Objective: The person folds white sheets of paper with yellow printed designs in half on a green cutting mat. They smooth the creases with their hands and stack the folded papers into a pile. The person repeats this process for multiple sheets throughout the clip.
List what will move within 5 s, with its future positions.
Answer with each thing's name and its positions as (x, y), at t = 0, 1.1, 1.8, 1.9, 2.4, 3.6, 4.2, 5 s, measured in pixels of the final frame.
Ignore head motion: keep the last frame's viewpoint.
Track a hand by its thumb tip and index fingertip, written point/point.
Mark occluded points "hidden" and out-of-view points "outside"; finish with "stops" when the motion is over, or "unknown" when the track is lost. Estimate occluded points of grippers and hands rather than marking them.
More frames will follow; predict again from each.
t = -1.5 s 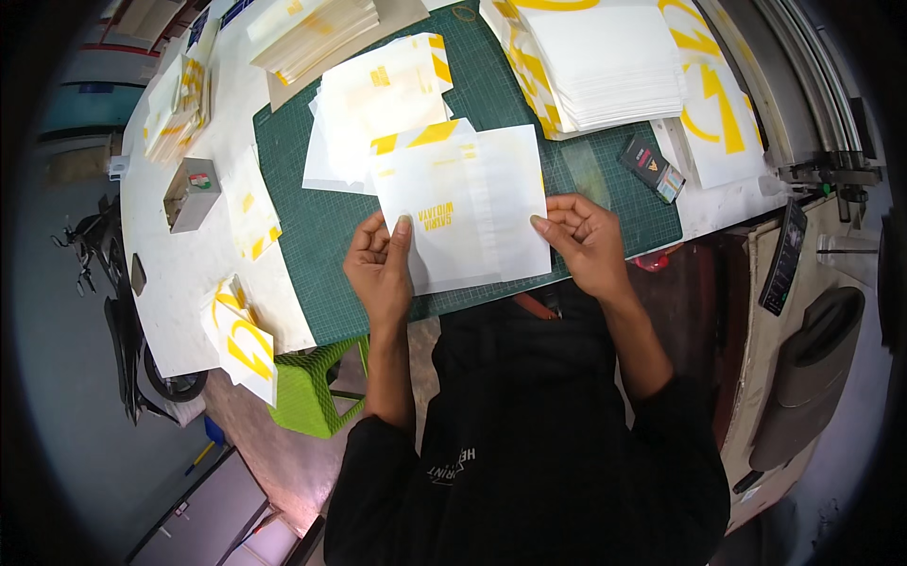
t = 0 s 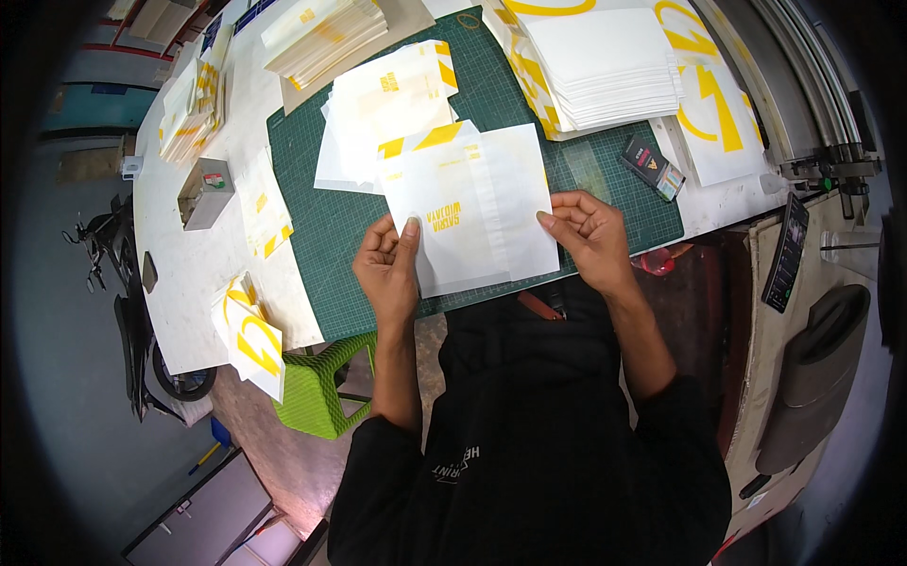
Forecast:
white paper sheet with yellow lightning print: (471, 208) (483, 237) (478, 215) (478, 215) (494, 207) (479, 188) (488, 187) (470, 192)
left hand: (412, 222)/(403, 209) (430, 253)/(422, 250) (410, 228)/(410, 228) (409, 228)/(409, 228) (453, 278)/(440, 282) (432, 197)/(394, 191) (437, 192)/(398, 189) (435, 191)/(387, 186)
right hand: (541, 219)/(540, 205) (560, 226)/(558, 231) (552, 220)/(552, 200) (552, 220)/(553, 196) (562, 198)/(582, 159) (501, 231)/(523, 206) (524, 236)/(545, 210) (751, 247)/(774, 247)

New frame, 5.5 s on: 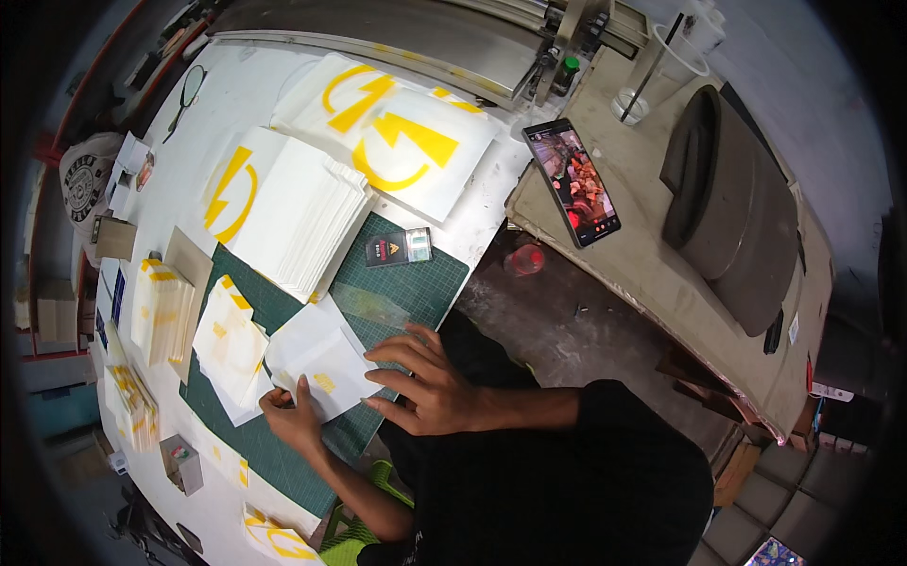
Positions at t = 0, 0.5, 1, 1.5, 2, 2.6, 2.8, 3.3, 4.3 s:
white paper sheet with yellow lightning print: (323, 359) (327, 361) (343, 368) (304, 380) (304, 396) (305, 405) (311, 394) (316, 387) (320, 383)
folded white envelope with yellow print: (222, 456) (222, 456) (222, 456) (222, 456) (222, 456) (222, 456) (222, 456) (226, 442) (234, 422)
left hand: (301, 378)/(284, 392) (311, 380)/(278, 394) (318, 382)/(299, 402) (290, 418)/(294, 412) (292, 434)/(291, 413) (321, 447)/(310, 420) (267, 441)/(267, 435) (243, 463)/(242, 476) (254, 455)/(244, 472)
right hand: (376, 403)/(375, 378) (375, 397)/(372, 374) (384, 379)/(380, 361) (361, 362)/(358, 339) (355, 370)/(360, 365) (357, 369)/(347, 363) (357, 355)/(347, 352) (365, 348)/(355, 346) (369, 341)/(360, 338)

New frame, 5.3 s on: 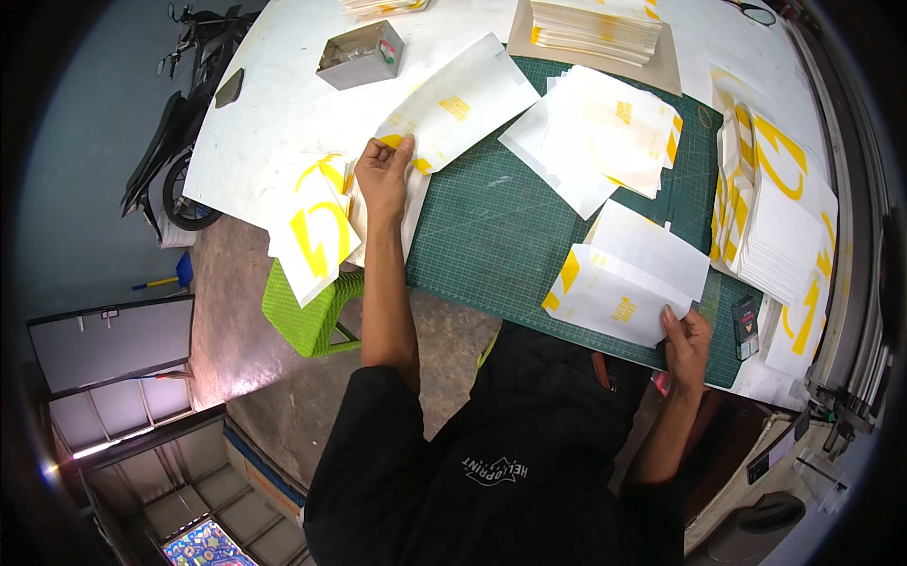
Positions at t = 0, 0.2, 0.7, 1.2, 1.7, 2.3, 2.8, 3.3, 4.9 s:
white paper sheet with yellow lightning print: (629, 275) (629, 275) (631, 269) (649, 219) stops
folded white envelope with yellow print: (456, 105) (450, 97) (442, 96) (469, 100) (641, 299) (626, 287) (628, 284) (629, 283) (396, 124)
left hand: (409, 138)/(402, 137) (404, 136)/(396, 132) (399, 136)/(394, 131) (425, 141)/(416, 133) (594, 355)/(604, 345) (582, 342)/(596, 319) (596, 328)/(603, 308) (593, 323)/(598, 310) (358, 169)/(359, 157)
right hand: (665, 313)/(659, 297) (665, 313)/(659, 297) (667, 310)/(662, 293) (682, 305)/(701, 290) (678, 310)/(693, 294) (631, 359)/(640, 352) (632, 345)/(643, 344) (646, 346)/(658, 344) (655, 366)/(679, 354)

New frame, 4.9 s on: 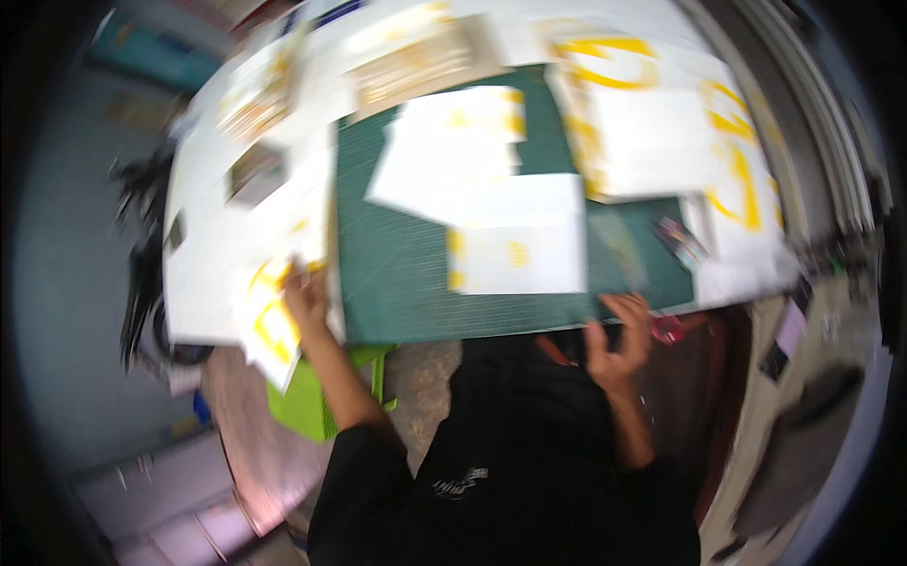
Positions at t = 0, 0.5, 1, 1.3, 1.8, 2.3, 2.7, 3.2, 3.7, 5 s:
white paper sheet with yellow lightning print: (517, 235) (517, 235) (517, 237) (514, 238) (512, 238) (517, 238) (514, 237) (515, 236) (513, 236) (523, 271)
left hand: (293, 269)/(291, 259) (300, 265)/(285, 276) (479, 253)/(448, 247) (478, 252)/(448, 245) (479, 252)/(448, 247) (480, 251)/(448, 242) (476, 235)/(440, 234) (479, 232)/(447, 226) (480, 234)/(449, 226) (474, 286)/(476, 289)
right hand: (590, 322)/(606, 299) (570, 274)/(588, 257) (553, 245)/(575, 246) (557, 239)/(572, 242) (558, 222)/(579, 223) (553, 224)/(577, 224) (548, 234)/(578, 225) (546, 237)/(574, 226) (550, 231)/(564, 229) (587, 273)/(559, 244)

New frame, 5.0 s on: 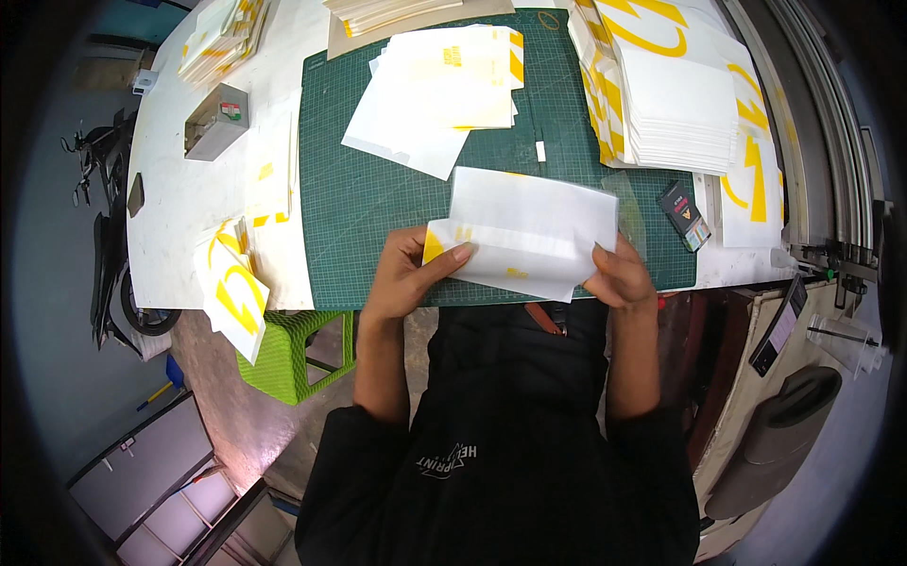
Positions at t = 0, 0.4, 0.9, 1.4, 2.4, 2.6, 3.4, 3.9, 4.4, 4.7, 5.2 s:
white paper sheet with yellow lightning print: (524, 235) (511, 250) (503, 231) (502, 238) (495, 198) (492, 189) (495, 184) (498, 194) (529, 189) (566, 197) (531, 208)
left hand: (467, 248)/(468, 251) (439, 315)/(461, 231) (422, 281)/(460, 223) (449, 232)/(464, 242) (455, 225)/(446, 202) (454, 219)/(432, 195) (456, 237)/(408, 205) (439, 221)/(421, 203) (499, 244)/(542, 225) (551, 259)/(571, 244) (426, 194)/(414, 167)
right hand: (594, 244)/(562, 207) (573, 283)/(539, 230) (565, 249)/(547, 240) (564, 231)/(548, 236) (548, 232)/(554, 222) (542, 215)/(555, 207) (538, 213)/(565, 174) (551, 221)/(567, 196) (557, 296)/(613, 254) (555, 273)/(579, 241) (593, 244)/(590, 239)

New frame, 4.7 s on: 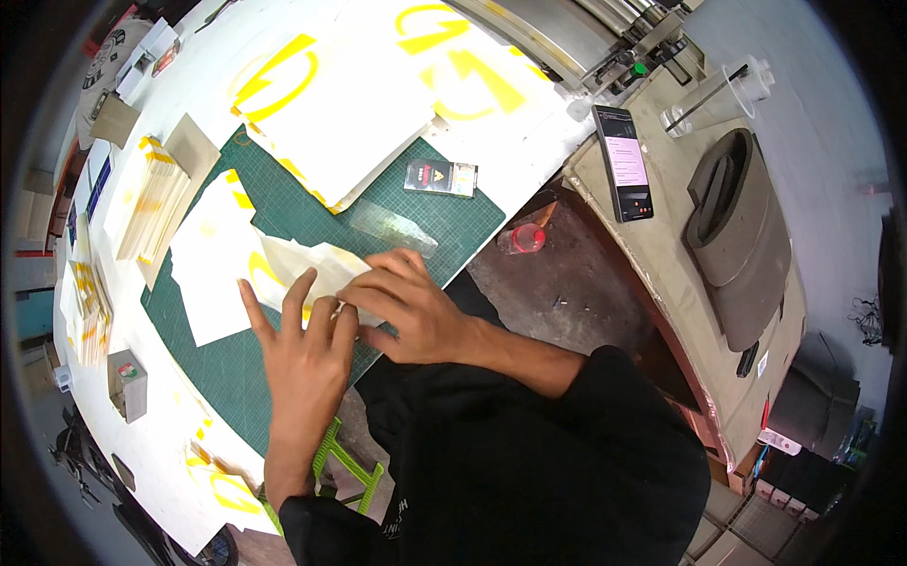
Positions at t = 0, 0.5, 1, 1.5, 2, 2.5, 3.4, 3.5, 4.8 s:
white paper sheet with yellow lightning print: (312, 276) (318, 294) (315, 289) (302, 301) (332, 309) (304, 282) (293, 283) (293, 285) (287, 278)
left hand: (339, 326)/(342, 304) (253, 345)/(237, 331) (284, 341)/(274, 330) (286, 343)/(276, 331) (324, 370)/(320, 356) (291, 333)/(280, 333) (340, 337)/(308, 313) (345, 342)/(313, 316) (343, 324)/(304, 297)
right hand: (364, 327)/(346, 296) (379, 277)/(377, 274) (376, 282)/(383, 272) (356, 283)/(342, 231) (398, 296)/(378, 288) (350, 271)/(356, 250) (355, 321)/(337, 293) (354, 321)/(336, 291) (349, 307)/(329, 280)

